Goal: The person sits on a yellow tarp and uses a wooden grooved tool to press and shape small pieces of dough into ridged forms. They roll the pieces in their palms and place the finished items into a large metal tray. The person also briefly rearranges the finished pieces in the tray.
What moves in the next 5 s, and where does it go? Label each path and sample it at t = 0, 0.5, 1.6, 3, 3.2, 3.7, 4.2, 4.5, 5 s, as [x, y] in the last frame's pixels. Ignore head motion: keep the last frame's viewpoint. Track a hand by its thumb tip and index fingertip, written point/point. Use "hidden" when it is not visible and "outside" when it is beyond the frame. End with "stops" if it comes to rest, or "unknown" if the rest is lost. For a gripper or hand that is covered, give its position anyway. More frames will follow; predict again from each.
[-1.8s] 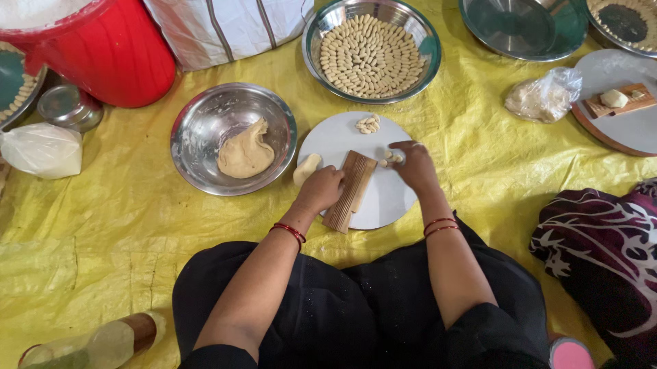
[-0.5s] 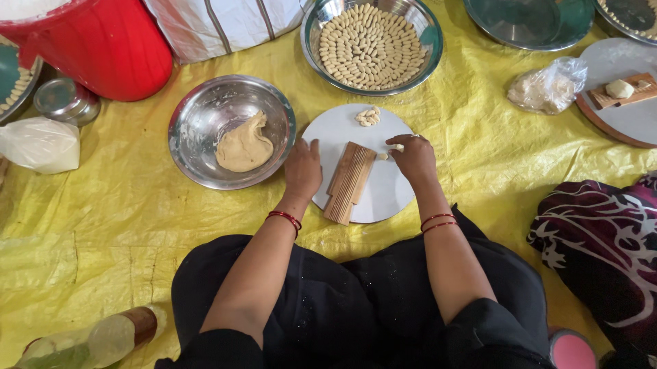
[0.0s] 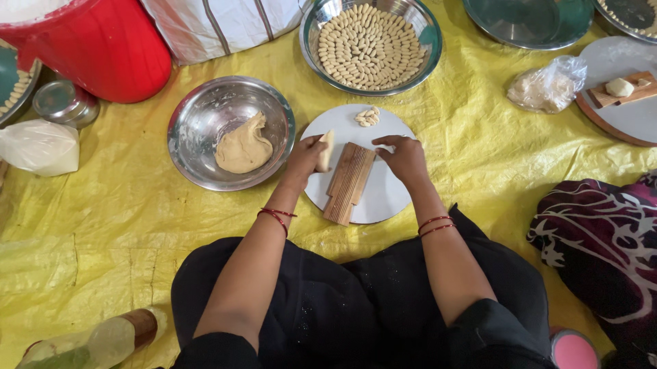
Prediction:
palm-sized dough lump: [325, 151] [343, 166] [340, 156] hidden [308, 167] stops
small dough piece: hidden hidden [357, 140] [383, 152] hidden hidden hidden hidden hidden
left hand: [325, 142]/[329, 139] [344, 143]/[353, 151] [347, 146]/[352, 137] [335, 154]/[327, 133] [336, 124]/[365, 120] [348, 136]/[368, 121] [337, 147]/[351, 127] [342, 152]/[354, 130] [329, 134]/[380, 146]
right hand: [376, 151]/[375, 141] [353, 158]/[348, 147] [349, 150]/[356, 137] [375, 156]/[380, 147] [344, 157]/[354, 136] [341, 162]/[334, 109] [327, 176]/[348, 109] [322, 189]/[327, 122] [314, 173]/[331, 115]

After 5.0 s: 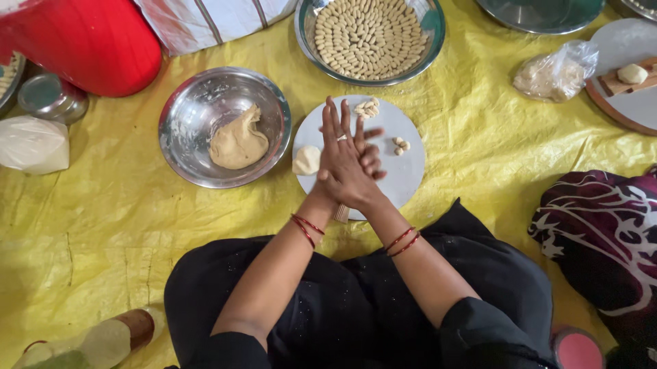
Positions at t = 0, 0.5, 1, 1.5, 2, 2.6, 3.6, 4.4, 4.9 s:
small dough piece: hidden hidden [350, 153] [359, 154] [359, 149] [358, 143] [366, 124] stops
left hand: [325, 123]/[379, 136] [324, 128]/[361, 135] [304, 109]/[351, 109] [351, 179]/[346, 151] [348, 187]/[341, 141] [349, 189]/[338, 141] [364, 143]/[358, 128] [347, 136]/[355, 127] [349, 137]/[356, 129]
right hand: [308, 167]/[327, 104] [363, 132]/[329, 102] [337, 167]/[340, 153] [357, 158]/[363, 150] [356, 154]/[365, 135] [357, 153]/[370, 134] [407, 144]/[407, 130] [405, 151]/[405, 141] [402, 146]/[406, 144]

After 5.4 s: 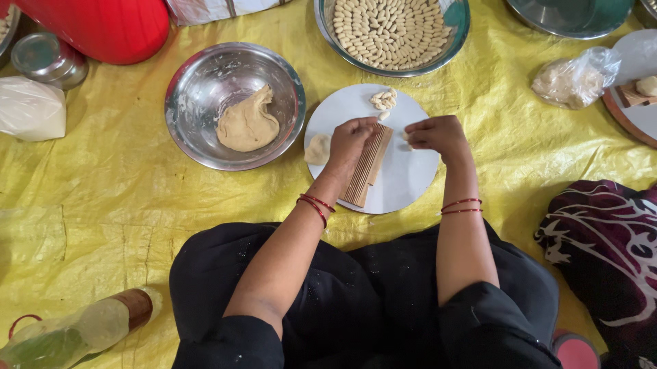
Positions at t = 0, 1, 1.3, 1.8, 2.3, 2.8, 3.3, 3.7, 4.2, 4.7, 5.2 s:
small dough piece: [407, 135] [357, 138] hidden hidden hidden hidden [354, 149] [376, 117] [376, 125] [375, 132] [375, 132]
left hand: [371, 126]/[378, 122] [365, 127]/[375, 106] [332, 101]/[380, 90] [350, 107]/[381, 94] [357, 105]/[371, 86] [340, 101]/[376, 117] [324, 93]/[379, 85] [368, 106]/[357, 100] [365, 171]/[347, 131] [363, 173]/[347, 139] [358, 188]/[353, 169]
right hand: [409, 136]/[410, 130] [412, 100]/[420, 87] [335, 134]/[348, 90] [331, 129]/[355, 69] [323, 143]/[339, 83] [320, 174]/[328, 102] [355, 145]/[352, 120] [377, 125]/[381, 115] [370, 142]/[376, 137] [377, 131]/[387, 115] [377, 127]/[389, 115]

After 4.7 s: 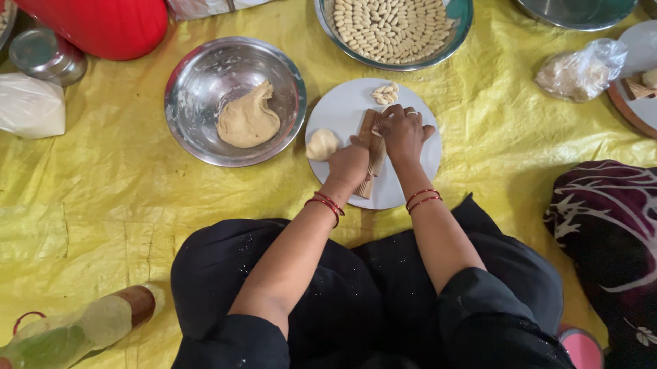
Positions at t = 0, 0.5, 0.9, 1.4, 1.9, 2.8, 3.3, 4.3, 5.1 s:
small dough piece: [376, 132] [376, 132] [382, 121] [381, 121] [387, 117] [386, 111] stops
left hand: [364, 174]/[347, 139] [358, 189]/[353, 169] [359, 191]/[355, 170] [357, 192]/[349, 169] [356, 193]/[347, 165] [366, 163]/[365, 161] [358, 104]/[386, 108] [342, 109]/[353, 81] [332, 98]/[363, 125]
right hand: [378, 131]/[388, 114] [378, 127]/[390, 115] [403, 105]/[404, 100] [395, 123]/[379, 119] [412, 122]/[396, 122] [412, 133]/[417, 126] [345, 120]/[354, 77] [327, 150]/[340, 74] [321, 165]/[318, 97]

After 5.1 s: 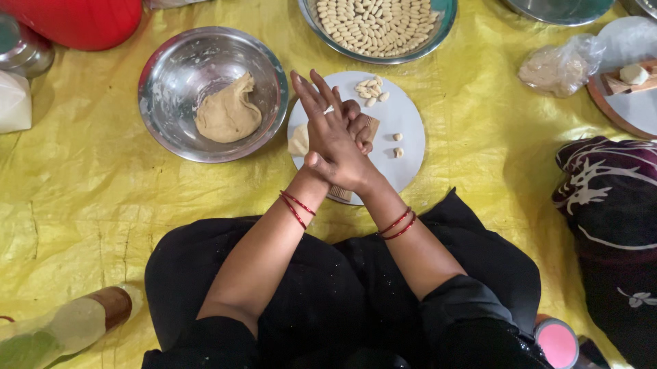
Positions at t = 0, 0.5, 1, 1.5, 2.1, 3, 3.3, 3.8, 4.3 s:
small dough piece: hidden [329, 139] [366, 109] [360, 141] [365, 128] [371, 114] stops
left hand: [317, 91]/[349, 119] [299, 83]/[353, 77] [330, 89]/[345, 89] [355, 171]/[337, 133] [344, 158]/[336, 133] [343, 155]/[337, 135] [352, 134]/[351, 131] [330, 92]/[370, 76] [320, 98]/[359, 84]
right hand: [304, 159]/[301, 89] [320, 126]/[315, 99] [364, 121]/[367, 107] [360, 144]/[366, 139] [366, 124]/[374, 112] [406, 130]/[404, 123] [394, 142]/[398, 133] [317, 122]/[320, 70] [316, 126]/[334, 58]

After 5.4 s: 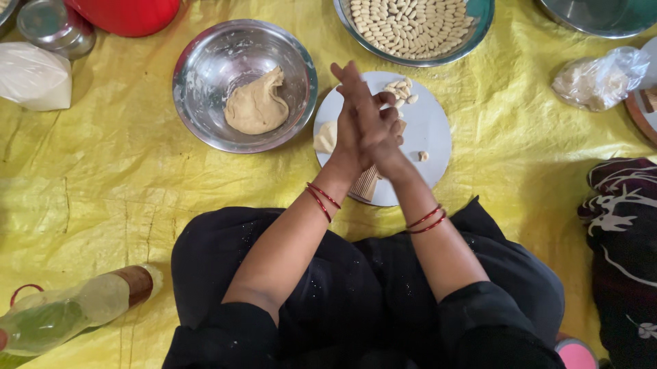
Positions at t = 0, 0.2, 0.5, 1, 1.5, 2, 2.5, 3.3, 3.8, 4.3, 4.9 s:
small dough piece: hidden [366, 137] [367, 127] [387, 141] [390, 129] [392, 118] [398, 108] hidden hidden hidden hidden
left hand: [344, 84]/[391, 100] [332, 76]/[398, 78] [321, 81]/[342, 76] [372, 142]/[366, 145] [367, 154]/[357, 127] [368, 153]/[357, 123] [369, 156]/[357, 123] [378, 96]/[421, 92] [350, 89]/[387, 71] [363, 87]/[400, 76] [354, 86]/[425, 106]
right hand: [349, 116]/[353, 70] [389, 100]/[366, 76] [366, 131]/[374, 121] [383, 146]/[390, 138] [383, 133]/[397, 113] [391, 127]/[401, 116] [425, 130]/[435, 132] [359, 111]/[370, 74] [337, 143]/[344, 78] [352, 137]/[364, 74] [317, 148]/[335, 75]

